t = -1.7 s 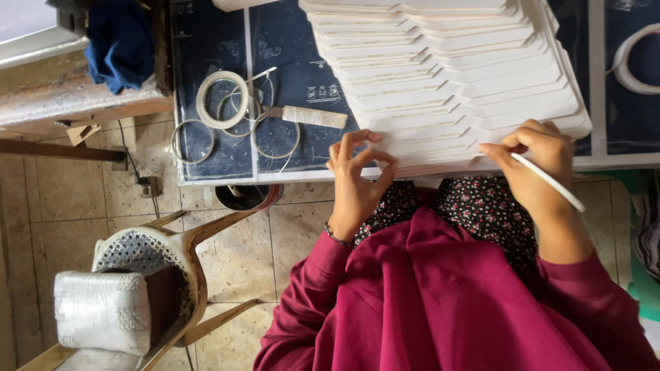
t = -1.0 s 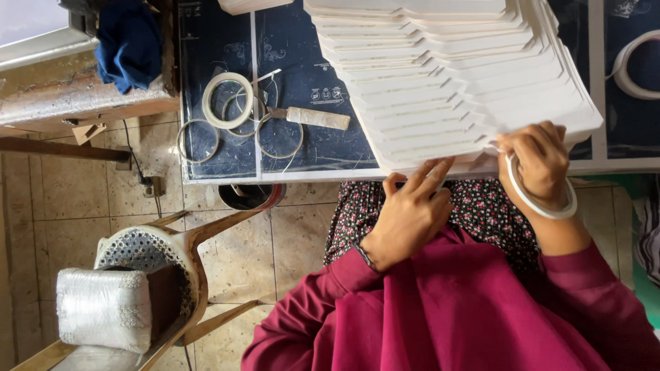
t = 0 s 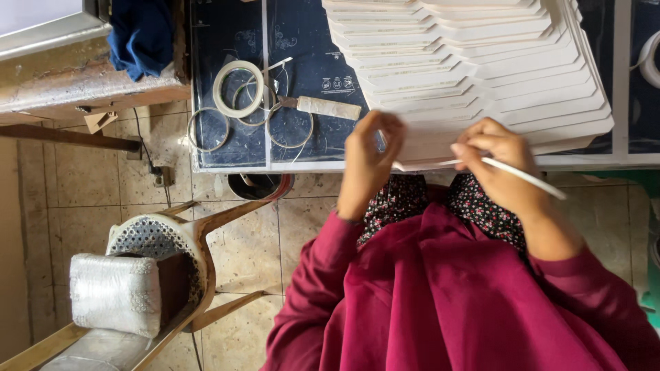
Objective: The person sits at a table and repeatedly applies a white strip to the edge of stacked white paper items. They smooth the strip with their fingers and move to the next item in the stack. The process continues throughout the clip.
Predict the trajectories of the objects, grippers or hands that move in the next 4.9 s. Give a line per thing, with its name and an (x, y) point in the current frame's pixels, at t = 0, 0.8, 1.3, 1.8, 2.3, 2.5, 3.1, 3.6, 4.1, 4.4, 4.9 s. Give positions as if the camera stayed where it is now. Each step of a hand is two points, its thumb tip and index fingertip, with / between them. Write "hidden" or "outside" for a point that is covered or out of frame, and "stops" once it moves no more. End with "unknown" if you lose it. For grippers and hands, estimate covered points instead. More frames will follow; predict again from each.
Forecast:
thin white tape roll: (523, 178) (564, 178) (572, 185) (574, 180) (564, 183) (501, 176) (558, 174) (569, 181) (571, 172) (561, 185) (501, 176)
left hand: (402, 131)/(402, 127) (408, 158)/(410, 157) (458, 184)/(466, 164) (477, 136)/(474, 134) (461, 121)/(468, 119) (387, 137)/(386, 133) (405, 156)/(400, 155) (470, 176)/(490, 160) (465, 145)/(471, 141) (479, 136)/(468, 131) (391, 131)/(388, 126)
right hand: (455, 147)/(453, 158) (496, 141)/(521, 153) (536, 135)/(535, 147) (523, 126)/(515, 121) (507, 130)/(503, 153) (440, 143)/(445, 157) (496, 138)/(515, 151) (493, 148)/(521, 151) (501, 137)/(506, 130) (521, 129)/(523, 138) (438, 146)/(444, 162)

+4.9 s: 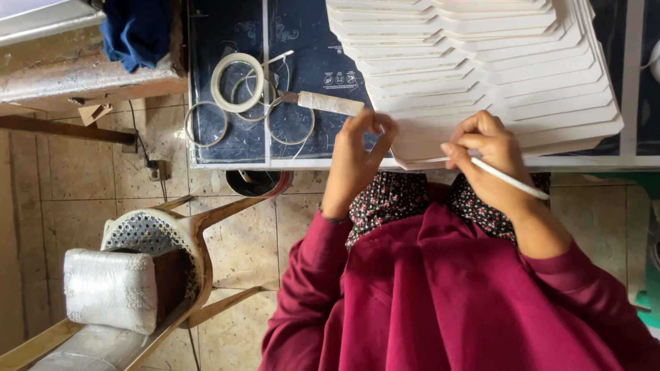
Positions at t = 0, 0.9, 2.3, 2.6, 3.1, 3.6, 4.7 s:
thin white tape roll: (509, 178) (560, 185) (552, 183) (492, 177) (575, 177) (577, 187) (579, 185)
left hand: (397, 130)/(394, 125) (444, 164)/(448, 155) (442, 120)/(446, 113) (399, 151)/(396, 147) (410, 155)/(404, 155) (473, 191)/(485, 161) (475, 128)/(479, 127)
right hand: (445, 146)/(451, 163) (488, 144)/(520, 156) (480, 148)/(482, 170) (431, 142)/(444, 162) (505, 139)/(526, 152) (518, 145)/(531, 146) (522, 127)/(518, 158)

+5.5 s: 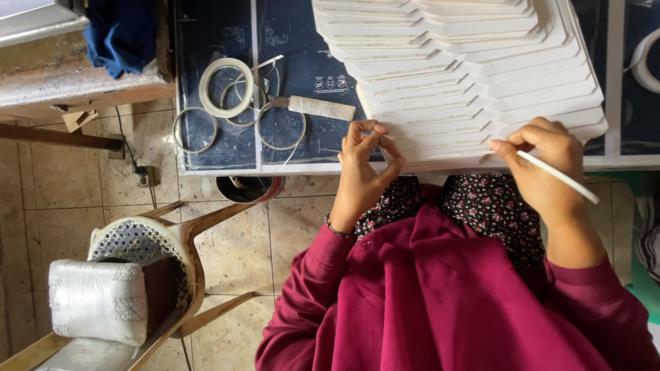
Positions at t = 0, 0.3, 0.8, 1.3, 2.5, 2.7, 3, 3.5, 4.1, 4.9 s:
thin white tape roll: (558, 176) (546, 187) (549, 182) (559, 191) (565, 173) (549, 184) (568, 189) (573, 182) (551, 182) (558, 178)
left hand: (400, 161)/(396, 158) (436, 170)/(441, 161) (449, 193)/(443, 193) (473, 135)/(465, 129) (399, 161)/(395, 157) (413, 162)/(418, 161) (466, 191)/(481, 172) (469, 142)/(470, 131) (440, 123)/(445, 116) (398, 158)/(395, 157)
right hand: (491, 143)/(511, 156) (478, 144)/(511, 157) (526, 132)/(511, 144) (520, 135)/(524, 145) (493, 139)/(512, 153) (478, 148)/(512, 159) (510, 153)/(522, 151) (516, 130)/(507, 130) (483, 144)/(483, 164) (490, 139)/(510, 153)

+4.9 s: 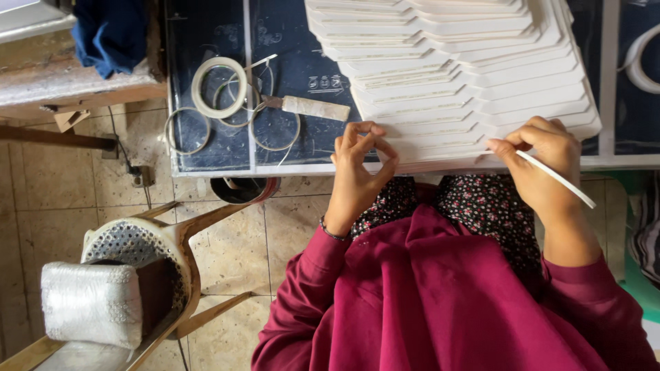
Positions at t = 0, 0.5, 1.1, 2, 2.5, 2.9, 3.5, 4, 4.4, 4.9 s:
thin white tape roll: (556, 179) (562, 192) (567, 192) (480, 182) (560, 176) (551, 186) (568, 183) (566, 192) (478, 180) (556, 177)
left hand: (395, 160)/(392, 158) (461, 195)/(476, 174) (470, 145)/(463, 141) (384, 157)/(383, 152) (393, 162)/(392, 160) (462, 181)/(479, 159) (458, 145)/(461, 138) (461, 140)/(449, 137) (383, 156)/(382, 153) (392, 162)/(389, 159)
right hand: (487, 140)/(507, 154) (496, 151)/(516, 153) (517, 138)/(509, 129) (418, 149)/(429, 167) (488, 143)/(510, 156) (481, 154)/(508, 156) (513, 131)/(500, 130) (534, 130)/(514, 160) (415, 147)/(420, 161) (490, 141)/(510, 154)

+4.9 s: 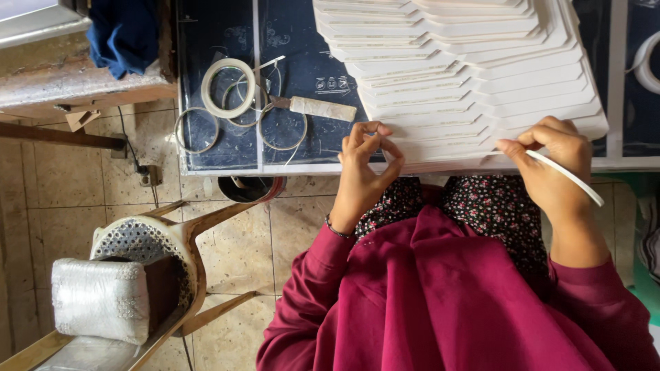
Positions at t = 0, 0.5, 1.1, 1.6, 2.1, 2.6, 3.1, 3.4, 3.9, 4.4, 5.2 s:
thin white tape roll: (565, 176) (564, 185) (572, 182) (554, 214) (489, 180) (562, 179) (573, 187) (550, 177) (550, 197) (493, 179) (550, 186)
left hand: (401, 161)/(397, 158) (476, 191)/(492, 173) (469, 166)/(462, 172) (478, 143)/(467, 140) (390, 149)/(385, 150) (403, 161)/(401, 160) (467, 188)/(477, 171) (462, 186)/(455, 185) (476, 142)/(464, 137) (390, 149)/(387, 147) (437, 169)/(444, 157)
right hand: (499, 141)/(519, 154) (486, 160)/(521, 151) (495, 153)/(508, 147) (545, 174)/(529, 186) (426, 146)/(433, 164) (495, 143)/(516, 156) (531, 139)/(531, 148) (517, 120)/(512, 141) (521, 148)/(523, 166) (430, 147)/(438, 166) (480, 146)/(511, 158)

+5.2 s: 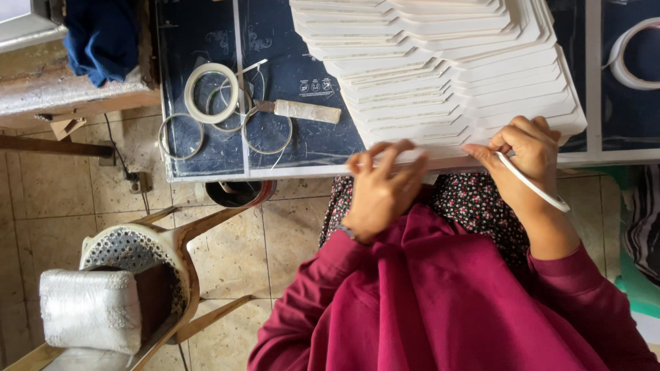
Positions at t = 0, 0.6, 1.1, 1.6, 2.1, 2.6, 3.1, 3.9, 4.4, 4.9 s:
thin white tape roll: (532, 182) (537, 175) (533, 198) (473, 177) (536, 171) (544, 181) (546, 173) (509, 179) (470, 180) (530, 182)
left hand: (421, 169)/(428, 157) (445, 187)/(441, 187) (463, 142)/(451, 138) (371, 152)/(366, 152) (385, 161)/(381, 159) (454, 181)/(473, 163) (451, 165)/(447, 171) (392, 126)/(391, 125) (385, 162)/(377, 158) (420, 170)/(428, 158)
right hand: (464, 145)/(494, 156) (504, 128)/(493, 139) (509, 151)/(505, 168) (413, 147)/(419, 168) (470, 140)/(488, 150) (476, 150)/(499, 151) (477, 140)/(486, 139) (441, 151)/(441, 170) (411, 148)/(430, 164) (462, 146)/(495, 156)

